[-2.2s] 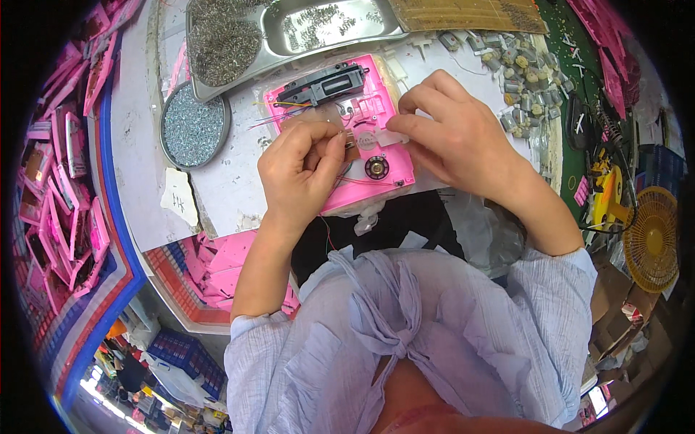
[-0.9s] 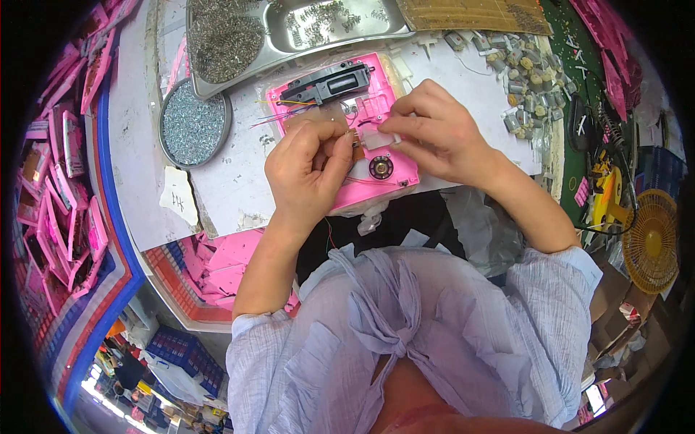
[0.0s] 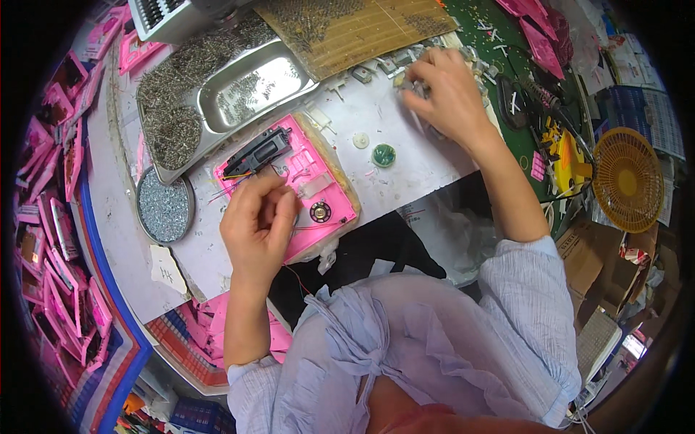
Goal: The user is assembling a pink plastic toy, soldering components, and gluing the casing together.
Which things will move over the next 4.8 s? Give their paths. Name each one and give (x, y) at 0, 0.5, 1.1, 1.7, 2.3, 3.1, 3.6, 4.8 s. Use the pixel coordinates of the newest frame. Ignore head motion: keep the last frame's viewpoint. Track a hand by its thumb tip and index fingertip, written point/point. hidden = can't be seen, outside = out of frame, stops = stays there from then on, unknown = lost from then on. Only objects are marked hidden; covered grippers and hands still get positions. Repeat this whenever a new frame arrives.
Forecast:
small silver motor with gear: (406, 81) (363, 137) (415, 122) (403, 134) (384, 148) (341, 213) (340, 224) (332, 230)
left hand: (293, 194)/(285, 187) (354, 155)/(345, 126) (331, 31)/(332, 23) (339, 57)/(340, 44) (318, 245)/(319, 236) (338, 237)/(321, 217) (324, 238)/(321, 230) (318, 241)/(308, 233)
right hand: (407, 95)/(411, 81) (372, 151)/(362, 133) (427, 127)/(427, 120) (408, 150)/(405, 134) (399, 151)/(380, 131) (351, 234)/(328, 199) (346, 222)/(321, 176) (355, 231)/(339, 229)

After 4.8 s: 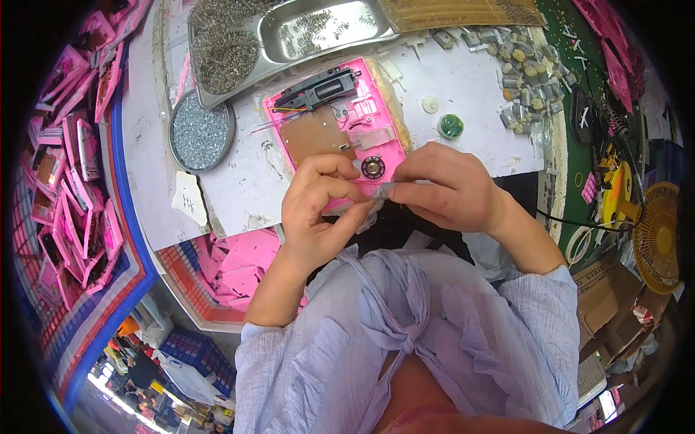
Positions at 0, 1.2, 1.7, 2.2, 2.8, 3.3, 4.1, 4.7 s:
small silver motor with gear: (383, 191) (373, 111) (372, 108) hidden hidden (365, 107) stops
black soldering iron: (627, 154) (627, 154) hidden hidden hidden hidden (629, 155) (517, 125)
left hand: (363, 198)/(357, 188) (264, 183)/(239, 148) (289, 135)/(279, 125) (308, 150)/(297, 151) (323, 143)/(315, 113) (342, 125)/(347, 120) (337, 125)/(337, 117) (352, 147)/(357, 134)
right hand: (407, 198)/(392, 191) (386, 120)/(376, 100) (388, 110)/(376, 94) (354, 123)/(335, 110) (357, 125)/(343, 114) (366, 123)/(357, 115) (630, 146)/(622, 133) (501, 109)/(516, 73)

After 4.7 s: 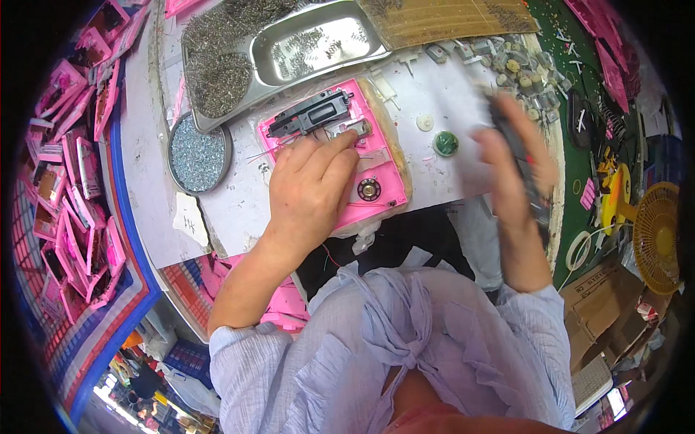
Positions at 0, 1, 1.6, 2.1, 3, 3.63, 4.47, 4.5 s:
black soldering iron: (515, 146) (500, 160) (462, 176) (455, 177) (474, 176) (460, 168) (449, 165) (452, 165)
left hand: (350, 167)/(354, 155) (355, 152)/(350, 147) (357, 145)/(352, 138) (359, 144)/(352, 139) (358, 145)/(352, 140) (355, 137)/(351, 130) stops
right hand: (499, 125)/(514, 87) (478, 158)/(484, 123) (442, 176)/(450, 156) (435, 178)/(443, 158) (456, 177)/(466, 156) (443, 170)/(451, 148) (433, 167)/(442, 147) (435, 167)/(444, 146)

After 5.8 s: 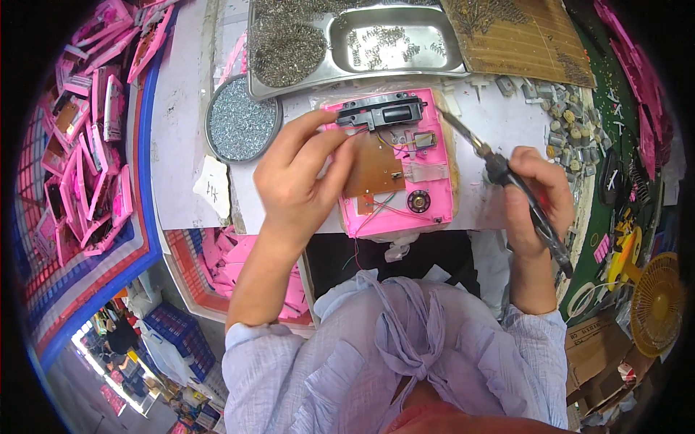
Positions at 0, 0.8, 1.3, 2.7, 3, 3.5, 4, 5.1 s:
black soldering iron: (516, 187) (421, 104) (436, 111) (471, 189) (469, 193) (481, 193) (481, 192) (470, 183)
left hand: (343, 140)/(339, 135) (382, 138)/(377, 129) (383, 146)/(379, 135) (372, 138)/(366, 136) stops
right hand: (496, 186)/(511, 161) (398, 124)/(398, 76) (413, 125)/(414, 81) (452, 187)/(457, 172) (449, 191)/(451, 174) (461, 191)/(463, 173) (461, 192)/(461, 173) (448, 178)/(449, 162)

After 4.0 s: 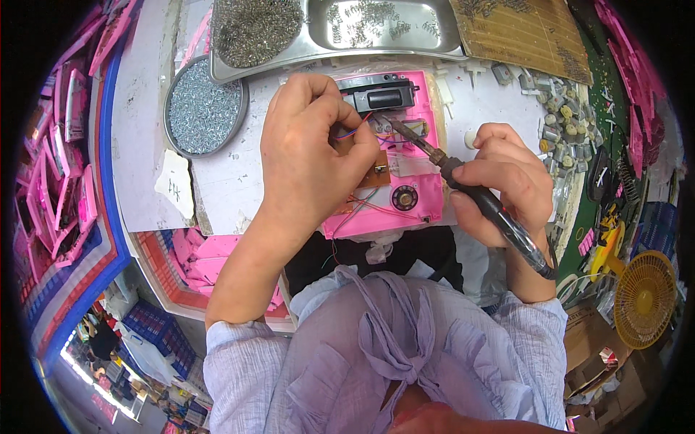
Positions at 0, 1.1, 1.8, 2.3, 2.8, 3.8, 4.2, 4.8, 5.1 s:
black soldering iron: (478, 192) (466, 181) (472, 186) (500, 189) (536, 195) (488, 169) (507, 233) (494, 227) (494, 227)
left hand: (350, 125)/(345, 121) (355, 124)/(347, 119) (357, 125)/(347, 123) (353, 122)/(345, 117) (396, 171)/(404, 157) (393, 166)/(395, 157) (378, 187)/(389, 175) stops
right hand: (453, 189)/(459, 170) (439, 174)/(445, 158) (446, 181)/(454, 163) (473, 185)/(487, 166) (509, 190)/(533, 166) (456, 178)/(478, 144) (488, 232)/(487, 215) (474, 228)/(470, 213) (476, 228)/(474, 212)

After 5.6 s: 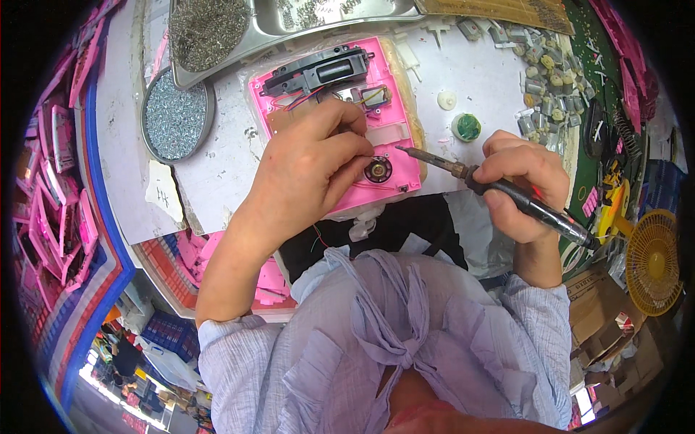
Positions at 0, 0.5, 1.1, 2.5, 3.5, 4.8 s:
black soldering iron: (503, 191) (485, 193) (474, 186) (641, 222) (644, 183) (644, 183)
left hand: (357, 165)/(362, 150) (358, 167)/(365, 155) (359, 167)/(362, 158) (337, 164)/(348, 151) (356, 122)/(360, 100) (368, 110)/(366, 99)
right hand: (485, 195)/(481, 171) (467, 199)/(460, 181) (460, 193)/(452, 175) (639, 217)/(641, 216) (400, 100)/(410, 91) (388, 91)/(397, 78)

